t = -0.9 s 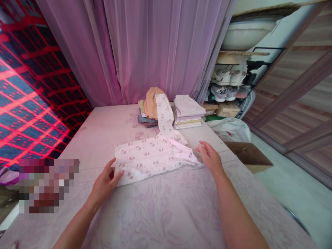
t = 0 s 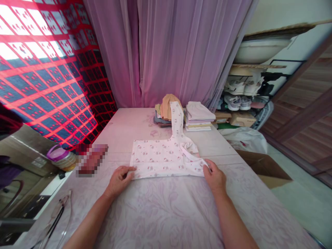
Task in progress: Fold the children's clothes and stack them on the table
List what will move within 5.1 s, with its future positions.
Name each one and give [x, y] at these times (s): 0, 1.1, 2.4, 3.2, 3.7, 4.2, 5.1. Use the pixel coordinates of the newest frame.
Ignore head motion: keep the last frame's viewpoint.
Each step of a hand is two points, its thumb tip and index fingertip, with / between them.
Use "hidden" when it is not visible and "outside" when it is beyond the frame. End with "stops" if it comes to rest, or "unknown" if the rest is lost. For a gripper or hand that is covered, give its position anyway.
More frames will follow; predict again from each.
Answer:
left hand: [132, 173]/[135, 170] [131, 174]/[135, 167] [133, 171]/[135, 166] [133, 172]/[135, 166] [132, 169]/[130, 164] [131, 173]/[131, 167] [161, 190]/[163, 173]
right hand: [205, 166]/[205, 161] [206, 167]/[204, 166] [198, 149]/[196, 152] [194, 129]/[194, 126] [204, 164]/[204, 164] [206, 164]/[206, 161] [176, 180]/[173, 168]

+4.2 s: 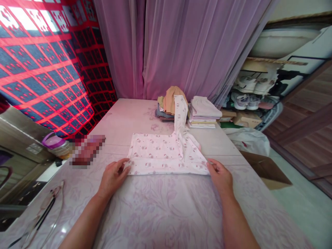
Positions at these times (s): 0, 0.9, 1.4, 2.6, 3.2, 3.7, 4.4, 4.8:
left hand: [129, 167]/[129, 161] [159, 188]/[162, 169] [148, 167]/[151, 161] [153, 184]/[158, 171] [153, 185]/[159, 171] [153, 184]/[160, 172] [152, 183]/[158, 169] [151, 184]/[159, 174]
right hand: [209, 164]/[208, 161] [175, 178]/[173, 165] [178, 175]/[175, 165] [193, 166]/[189, 165] [180, 169]/[178, 172] [206, 166]/[209, 170] [178, 172]/[175, 174] [176, 164]/[172, 161]

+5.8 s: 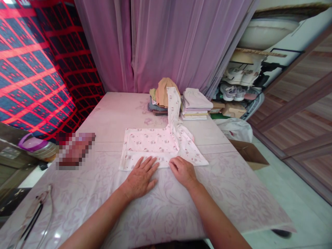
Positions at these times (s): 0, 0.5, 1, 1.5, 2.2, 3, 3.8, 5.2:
left hand: [155, 180]/[159, 164] [152, 164]/[154, 156] [153, 160]/[151, 159] [161, 172]/[157, 174] [159, 166]/[157, 167] [132, 162]/[128, 163] [126, 156]/[125, 153] [125, 135]/[125, 131]
right hand: [171, 162]/[170, 165] [180, 149]/[180, 142] [197, 151]/[197, 153] [198, 152]/[198, 153] [198, 152]/[199, 152] [172, 161]/[172, 163] [175, 154]/[171, 153] [184, 126]/[186, 121]

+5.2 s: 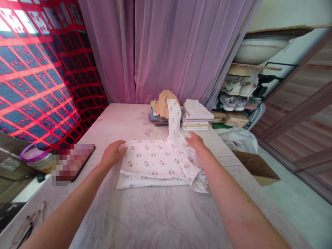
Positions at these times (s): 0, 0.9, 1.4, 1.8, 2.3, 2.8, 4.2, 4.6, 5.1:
pale pink printed child's long-sleeve shirt: [161, 160] [161, 149] [162, 157] [162, 157] [162, 155] [161, 154] [161, 151] stops
left hand: [126, 148]/[125, 143] [146, 160]/[147, 154] [141, 186]/[141, 189] [141, 184]/[140, 187] [142, 182]/[138, 186] [126, 180]/[126, 183] [130, 166]/[124, 154] [129, 163]/[125, 153] [128, 164]/[128, 157]
right hand: [185, 138]/[188, 133] [177, 155]/[175, 149] [184, 182]/[185, 184] [185, 188]/[177, 176] [187, 176]/[182, 179] [206, 179]/[197, 181] [189, 135]/[191, 129] [202, 163]/[204, 162] [206, 165]/[205, 160]

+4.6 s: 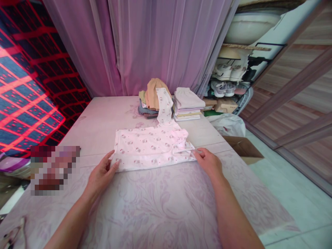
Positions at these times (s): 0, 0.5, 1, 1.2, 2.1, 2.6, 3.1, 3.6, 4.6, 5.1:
pale pink printed child's long-sleeve shirt: [154, 146] [156, 147] [155, 146] [155, 146] [154, 146] [154, 147] [154, 147] [153, 148] [153, 144] [160, 147]
left hand: [119, 162]/[114, 151] [119, 163]/[118, 155] [153, 187]/[154, 166] [154, 186]/[155, 166] [142, 174]/[140, 159] [142, 174]/[140, 159] [141, 172]/[138, 158] [142, 173]/[141, 160] [166, 158]/[159, 152] [162, 123]/[163, 119]
right hand: [196, 153]/[197, 151] [199, 154]/[198, 150] [164, 177]/[160, 162] [160, 179]/[157, 163] [180, 175]/[176, 161] [189, 172]/[187, 159] [178, 172]/[174, 159] [188, 145]/[187, 139] [190, 158]/[190, 150] [195, 154]/[191, 152]

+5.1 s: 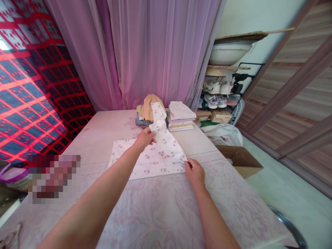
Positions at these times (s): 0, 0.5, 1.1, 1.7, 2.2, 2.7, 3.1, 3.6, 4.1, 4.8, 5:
pale pink printed child's long-sleeve shirt: [154, 156] [149, 154] [146, 157] [146, 157] [148, 157] [148, 155] [147, 155] [147, 157] [148, 156] stops
left hand: [154, 133]/[156, 130] [161, 172]/[164, 163] [161, 183]/[163, 170] [161, 183]/[163, 170] unknown
right hand: [186, 162]/[184, 161] [185, 162]/[185, 157] [179, 159]/[174, 155] [182, 158]/[180, 157] [176, 145]/[175, 135] [172, 134]/[171, 137] [181, 137]/[179, 134] [183, 156]/[182, 151] [191, 157]/[189, 161] [188, 167]/[188, 168] [188, 165]/[187, 166]

